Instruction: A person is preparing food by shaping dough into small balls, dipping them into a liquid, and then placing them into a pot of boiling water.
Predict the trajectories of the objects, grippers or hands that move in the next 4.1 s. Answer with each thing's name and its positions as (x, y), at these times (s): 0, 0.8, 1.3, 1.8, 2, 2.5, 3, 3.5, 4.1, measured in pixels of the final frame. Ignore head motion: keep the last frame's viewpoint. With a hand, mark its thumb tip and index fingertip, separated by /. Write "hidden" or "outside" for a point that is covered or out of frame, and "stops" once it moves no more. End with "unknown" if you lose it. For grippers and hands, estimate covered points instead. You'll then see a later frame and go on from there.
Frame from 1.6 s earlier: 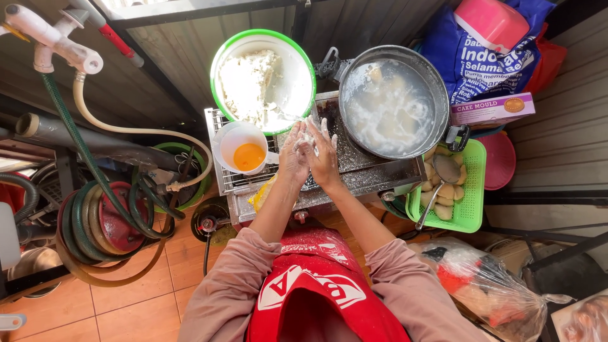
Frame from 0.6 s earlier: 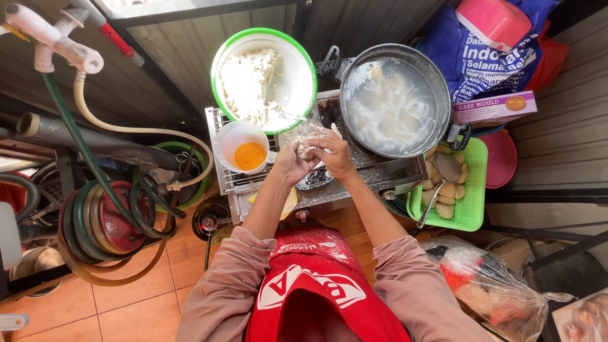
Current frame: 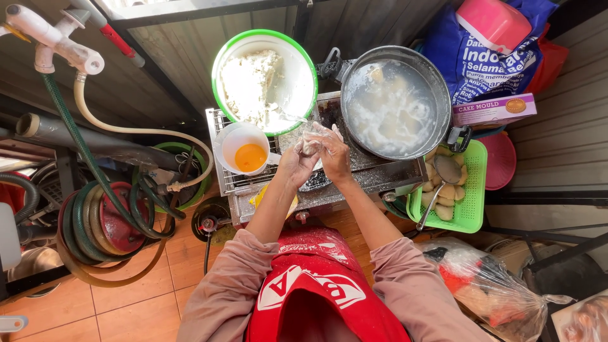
small white dough ball: (308, 146) (308, 142) (306, 150) (311, 148) (306, 148) (328, 150) (324, 157) (325, 156) (314, 155)
left hand: (303, 137)/(309, 137) (301, 137)/(307, 136) (283, 129)/(306, 122) (301, 119)/(325, 123) (295, 126)/(309, 134) (301, 129)/(314, 123) (297, 135)/(314, 129) (300, 136)/(314, 130) (312, 143)/(320, 133)
right hand: (311, 143)/(306, 139) (307, 143)/(306, 121) (299, 155)/(297, 145) (310, 138)/(301, 120) (341, 123)/(330, 103) (347, 127)/(317, 134) (331, 136)/(326, 150) (346, 127)/(328, 147) (323, 119)/(320, 102)

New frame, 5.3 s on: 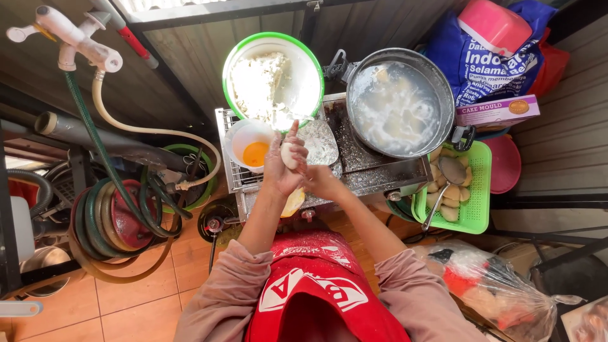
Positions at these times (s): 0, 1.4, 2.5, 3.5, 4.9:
small white dough ball: (289, 155) (275, 150) (307, 133) stops
left hand: (278, 132)/(296, 122) (265, 132)/(281, 122) (301, 122)/(315, 116) stops
right hand: (299, 180)/(298, 182) (291, 174)/(288, 169) (311, 136)/(304, 127) (316, 131)/(303, 121) (316, 133)/(303, 115)

